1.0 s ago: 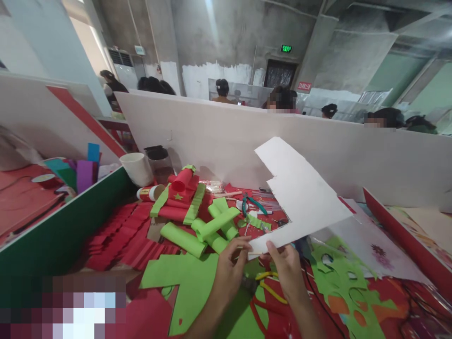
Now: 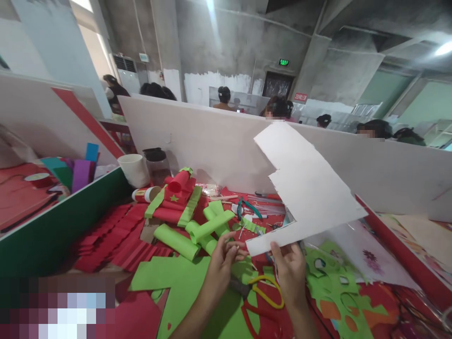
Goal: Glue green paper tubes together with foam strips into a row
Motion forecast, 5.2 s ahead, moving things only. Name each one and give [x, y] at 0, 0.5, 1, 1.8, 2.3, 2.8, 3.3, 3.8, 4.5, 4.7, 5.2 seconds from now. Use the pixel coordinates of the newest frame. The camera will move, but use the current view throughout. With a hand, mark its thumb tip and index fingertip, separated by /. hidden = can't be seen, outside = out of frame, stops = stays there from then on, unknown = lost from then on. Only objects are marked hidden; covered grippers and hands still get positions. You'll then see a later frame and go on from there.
large white foam board: [311, 184] [339, 182] [324, 198] [308, 200] [318, 179] [312, 178] [317, 187] [323, 190] [323, 189] [323, 190] [353, 205]
left hand: [239, 244]/[236, 235] [247, 218]/[249, 210] [248, 221]/[255, 225] [255, 231]/[262, 239] [257, 217]/[255, 213] [253, 215]/[253, 213] [258, 226]/[259, 229] [250, 235]/[248, 242] [253, 222]/[255, 223] [252, 222]/[254, 226] [242, 236]/[243, 245]
right hand: [274, 243]/[278, 231] [286, 239]/[283, 233] [280, 244]/[280, 249] [270, 212]/[275, 192] [261, 204]/[258, 192] [256, 206]/[251, 194] [269, 199]/[268, 189] [274, 197]/[272, 188] [264, 200]/[260, 193] [265, 199]/[262, 193] [297, 196]/[296, 190]

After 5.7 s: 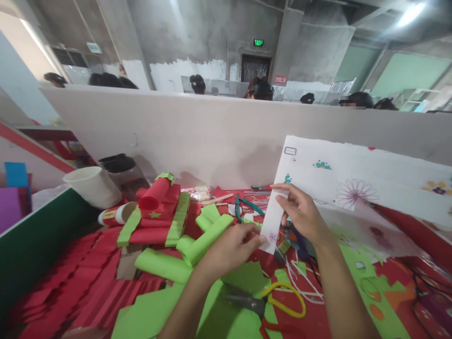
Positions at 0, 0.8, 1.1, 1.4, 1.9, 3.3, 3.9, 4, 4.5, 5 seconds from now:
large white foam board: [357, 176] [318, 152] [357, 139] [350, 137] [325, 136] [304, 140] [296, 147] [296, 147] [294, 148] [310, 150]
left hand: [265, 235]/[259, 243] [251, 219]/[256, 220] [257, 224]/[255, 227] [258, 225]/[258, 239] [248, 217]/[245, 220] [242, 213]/[233, 210] [244, 216]/[237, 215] [245, 216]/[236, 215] [246, 214]/[236, 215] [239, 211]/[234, 209]
right hand: [277, 197]/[272, 188] [288, 197]/[320, 160] [298, 203]/[338, 166] [297, 208]/[305, 189] [282, 198]/[291, 179] [269, 201]/[276, 184] [267, 203]/[271, 189] [267, 203]/[271, 189] [265, 204]/[269, 190] [278, 194]/[272, 190]

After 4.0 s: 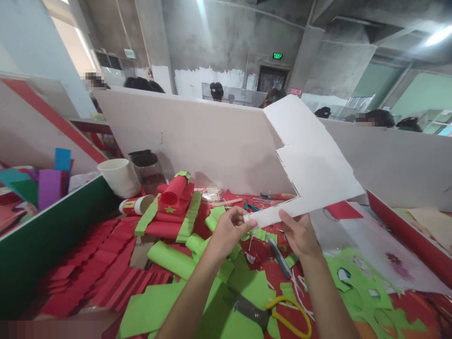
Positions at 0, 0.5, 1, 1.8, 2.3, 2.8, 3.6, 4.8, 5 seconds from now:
large white foam board: [315, 160] [313, 161] [329, 164] [245, 169] [234, 175] [232, 173] [239, 151] [239, 156] [238, 157]
left hand: [257, 222]/[248, 220] [259, 220]/[248, 220] [252, 216]/[247, 214] [271, 224]/[265, 223] [266, 217]/[260, 219] [270, 221]/[264, 216] [262, 231]/[264, 228] [246, 221]/[250, 204] [245, 221]/[249, 204]
right hand: [281, 212]/[285, 199] [279, 212]/[283, 199] [292, 204]/[287, 199] [274, 224]/[272, 216] [263, 227]/[262, 214] [274, 209]/[266, 213] [273, 206]/[268, 218] [258, 251]/[269, 262] [261, 255]/[273, 263]

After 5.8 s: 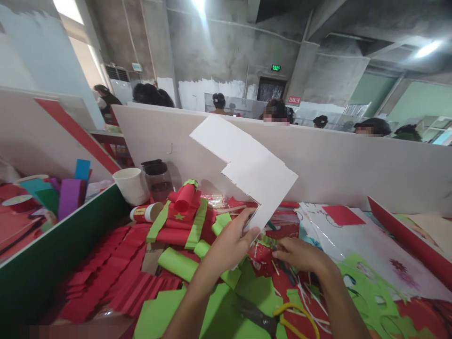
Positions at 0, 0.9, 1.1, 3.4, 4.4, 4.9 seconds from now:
scissors with yellow and red handles: [275, 323] [275, 323] [275, 323] hidden [286, 238] [283, 237]
left hand: [259, 228]/[262, 211] [255, 232]/[259, 212] [257, 232]/[261, 212] [257, 227]/[245, 201] [260, 231]/[252, 204] [258, 230]/[250, 205]
right hand: [275, 255]/[283, 260] [272, 262]/[277, 264] [273, 266]/[277, 269] unknown

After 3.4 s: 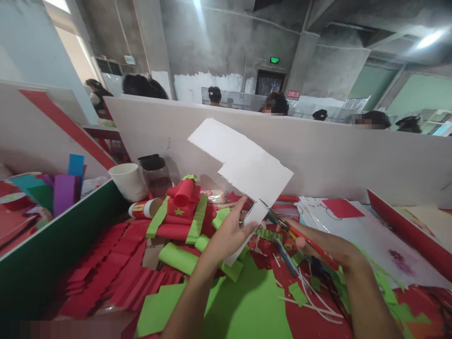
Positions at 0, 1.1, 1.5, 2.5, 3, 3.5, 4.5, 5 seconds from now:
large white foam board: [246, 162] [252, 165] [251, 163] [248, 163] [250, 159] [250, 163] [241, 173] [247, 169]
left hand: [258, 221]/[246, 195] [261, 224]/[253, 198] [259, 224]/[251, 199] [257, 220]/[256, 211] [258, 223]/[259, 216] [257, 221]/[259, 215] [258, 217]/[249, 193] [258, 223]/[251, 190]

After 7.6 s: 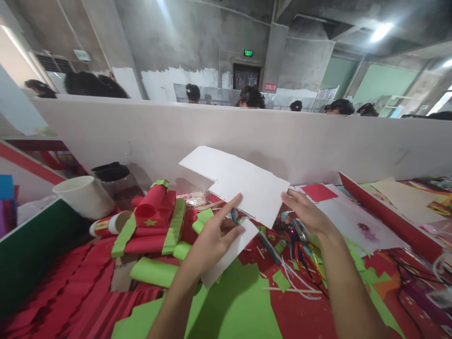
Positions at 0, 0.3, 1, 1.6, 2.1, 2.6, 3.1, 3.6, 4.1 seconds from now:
large white foam board: [240, 183] [251, 181] [329, 216] [327, 227] stops
white foam strip: [231, 252] [230, 253] [233, 224] [243, 214] [263, 208] [259, 245] [247, 275] stops
green paper tube: [206, 245] [206, 245] [206, 245] [206, 245] [214, 233] [224, 226] [227, 218] [237, 220] [236, 222]
left hand: [243, 227]/[239, 197] [243, 230]/[248, 203] [219, 214]/[215, 213] [222, 219]/[216, 218] [219, 241]/[213, 234] [218, 235]/[230, 216] [236, 229]/[234, 208] [240, 231]/[240, 213] [239, 235]/[237, 215]
right hand: [279, 194]/[272, 193] [295, 187]/[299, 174] [359, 201]/[357, 196] [263, 208]/[257, 208] [280, 202]/[275, 201] [274, 228]/[272, 232] [248, 221]/[243, 214] [238, 227]/[233, 229] [239, 234]/[236, 237]

